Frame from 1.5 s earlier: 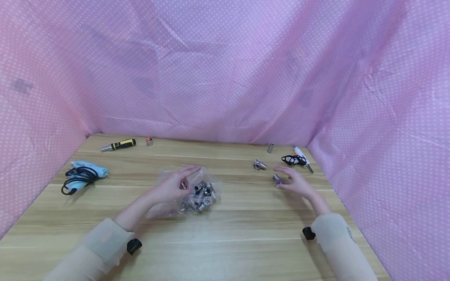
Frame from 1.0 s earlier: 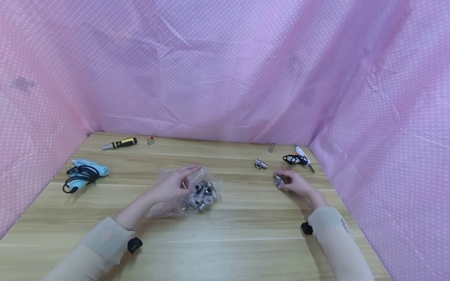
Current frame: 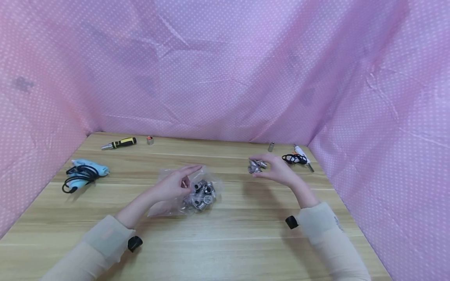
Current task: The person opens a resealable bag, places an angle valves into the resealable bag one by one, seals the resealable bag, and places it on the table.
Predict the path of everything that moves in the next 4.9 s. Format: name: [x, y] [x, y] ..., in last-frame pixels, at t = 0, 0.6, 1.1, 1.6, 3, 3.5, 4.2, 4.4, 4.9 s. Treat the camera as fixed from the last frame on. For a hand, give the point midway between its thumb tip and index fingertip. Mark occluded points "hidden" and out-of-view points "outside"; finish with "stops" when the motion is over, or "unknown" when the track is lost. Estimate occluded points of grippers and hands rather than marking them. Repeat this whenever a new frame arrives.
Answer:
chrome angle valve: [254, 167] [218, 179] [207, 187] hidden hidden hidden hidden hidden hidden
chrome angle valve: [262, 164] [262, 164] [262, 164] [262, 164] [260, 163] [259, 161] [241, 163] [231, 170] [206, 187]
right hand: [251, 169] [212, 181] [203, 186] [224, 177] [257, 163] [255, 161] [237, 164] [227, 172] [203, 189]

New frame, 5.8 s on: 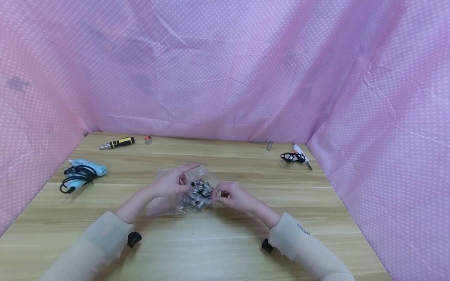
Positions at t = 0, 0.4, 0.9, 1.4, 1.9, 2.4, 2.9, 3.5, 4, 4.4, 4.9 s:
clear resealable bag of valves: [187, 194] [185, 193] [188, 194] [197, 187] [215, 165] [216, 165] [218, 167] [223, 169] [222, 172] stops
left hand: [193, 178] [198, 177] [185, 167] [175, 157] [186, 148] [197, 140] [192, 144] [198, 150] [199, 151] [200, 155] [203, 155]
right hand: [210, 202] [208, 204] [219, 196] [231, 175] [249, 148] [247, 149] [253, 144] [239, 147] [205, 151] stops

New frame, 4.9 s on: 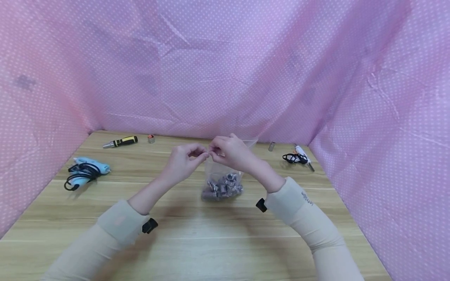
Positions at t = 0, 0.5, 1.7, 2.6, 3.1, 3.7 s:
left hand: [206, 155] [206, 154] [211, 153] [200, 150] [195, 148] [191, 142]
right hand: [209, 154] [215, 153] [221, 154] [236, 154] [246, 153] [250, 144]

